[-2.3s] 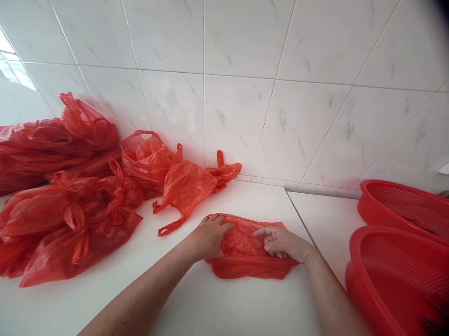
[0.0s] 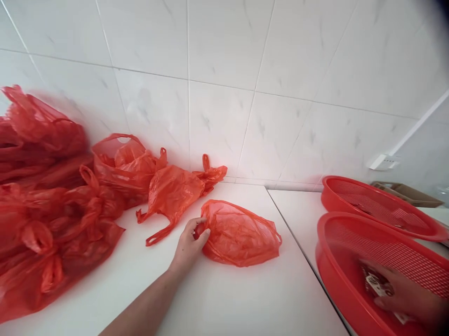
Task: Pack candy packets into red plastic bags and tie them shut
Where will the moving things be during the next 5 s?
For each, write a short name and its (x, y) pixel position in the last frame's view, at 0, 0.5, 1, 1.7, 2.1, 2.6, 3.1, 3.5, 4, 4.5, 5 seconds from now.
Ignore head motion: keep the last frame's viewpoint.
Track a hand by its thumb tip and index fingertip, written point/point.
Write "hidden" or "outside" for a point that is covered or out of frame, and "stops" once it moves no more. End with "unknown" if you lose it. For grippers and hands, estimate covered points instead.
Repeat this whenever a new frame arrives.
red plastic bag: (240, 235) (240, 235) (240, 236) (238, 235) (240, 236) (244, 235) (250, 235) (251, 233) (273, 260) (267, 267) (258, 259)
handful of red candy packets: hidden (374, 284) (359, 230) (230, 234) (230, 234) (232, 232) (235, 233) (243, 242) (262, 253) hidden hidden
left hand: (207, 228)/(206, 220) (208, 230)/(207, 221) (209, 230)/(207, 220) (209, 231)/(207, 220) (208, 231)/(204, 216) (208, 232)/(199, 207) (211, 216)/(211, 194) (207, 180)/(198, 155) (243, 185)/(246, 158) (255, 210)/(261, 195) (245, 214)/(243, 218)

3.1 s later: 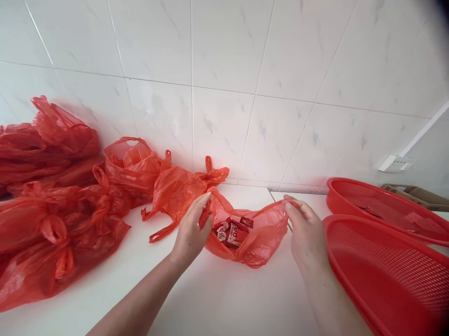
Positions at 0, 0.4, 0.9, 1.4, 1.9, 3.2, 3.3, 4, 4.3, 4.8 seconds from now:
red plastic bag: (247, 233) (248, 229) (271, 248) (264, 260) (254, 253) (251, 248) (250, 250) (251, 256) (250, 266) (92, 210)
handful of red candy packets: (233, 231) (240, 239) (255, 247) hidden hidden (248, 243) hidden hidden hidden hidden
left hand: (211, 215)/(211, 193) (206, 179)/(198, 156) (238, 183)/(242, 157) (252, 208)/(257, 194) (242, 212)/(240, 216) (232, 214)/(232, 221) (230, 222)/(229, 230) (245, 279)/(238, 224) (237, 291)/(251, 265) (61, 220)/(74, 188)
right hand: (287, 203)/(284, 202) (299, 180)/(298, 180) (270, 192)/(251, 181) (262, 190)/(262, 209) (269, 190)/(248, 187) (257, 196)/(252, 189) (259, 195)/(255, 188) (258, 211)/(255, 214) (255, 215)/(254, 214) (255, 214)/(253, 215)

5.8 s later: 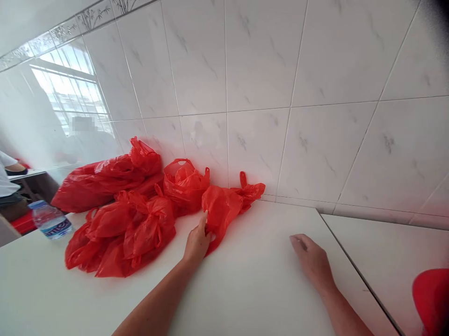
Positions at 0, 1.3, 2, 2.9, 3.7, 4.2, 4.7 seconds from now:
red plastic bag: (220, 209) (256, 231) (247, 243) (262, 249) (271, 273) (277, 287) (274, 279)
left hand: (211, 233)/(211, 214) (222, 235)/(220, 232) (219, 232)/(220, 230) (232, 241)/(240, 239) unknown
right hand: (293, 237)/(292, 243) (301, 245)/(297, 240) (291, 249)/(289, 252) (268, 243)/(265, 251) unknown

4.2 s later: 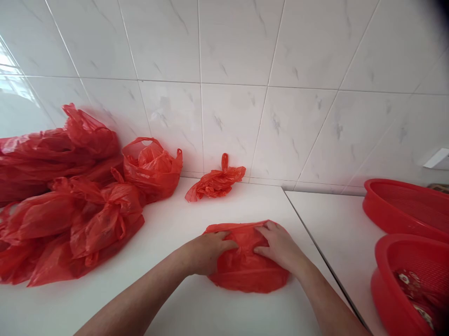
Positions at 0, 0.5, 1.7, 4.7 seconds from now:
red plastic bag: (247, 258) (245, 252) (249, 249) (254, 251)
handful of red candy packets: (410, 285) (410, 285) (410, 285) (299, 233)
left hand: (215, 266)/(240, 249) (240, 292)/(249, 271) (217, 235)/(219, 221) (219, 236)/(218, 222)
right hand: (256, 246)/(253, 229) (258, 250)/(258, 224) (257, 242)/(251, 235) (312, 239)/(294, 235)

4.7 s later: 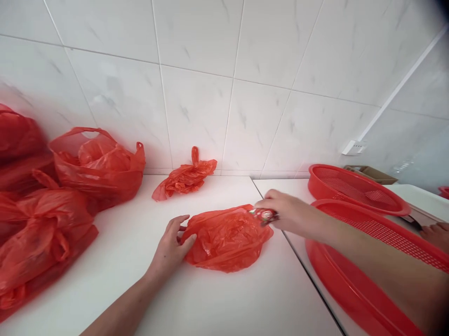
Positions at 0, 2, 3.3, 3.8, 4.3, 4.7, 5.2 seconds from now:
red plastic bag: (227, 239) (227, 237) (218, 229) (223, 204) (226, 206) (229, 207) (231, 221)
handful of red candy packets: (264, 216) (217, 231) (212, 231) (213, 221) (215, 207) hidden hidden
handful of red candy packets: hidden (330, 226) (223, 228) hidden hidden hidden hidden
left hand: (193, 232)/(192, 218) (193, 234)/(190, 219) (186, 226)/(183, 220) (182, 176)/(180, 182) (184, 163)/(174, 156) (192, 166)/(185, 145) (179, 146)/(175, 160)
right hand: (273, 218)/(260, 218) (320, 220)/(318, 222) (249, 211)/(249, 208) (262, 183)/(260, 175) (266, 173)/(269, 179) (272, 170)/(271, 174) (290, 164)/(284, 165)

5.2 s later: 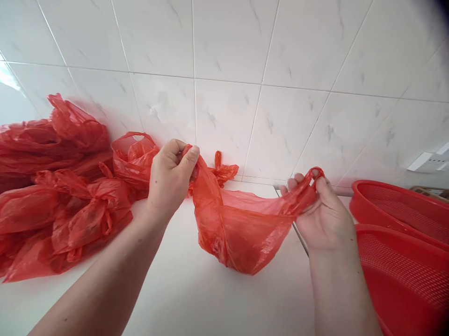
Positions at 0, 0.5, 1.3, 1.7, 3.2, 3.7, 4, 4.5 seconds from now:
red plastic bag: (242, 230) (245, 254) (246, 251) (247, 249) (249, 254) (11, 290) outside outside
right hand: (319, 175)/(312, 177) (253, 198)/(244, 192) (253, 212)/(244, 208) (256, 203)/(247, 196) unknown

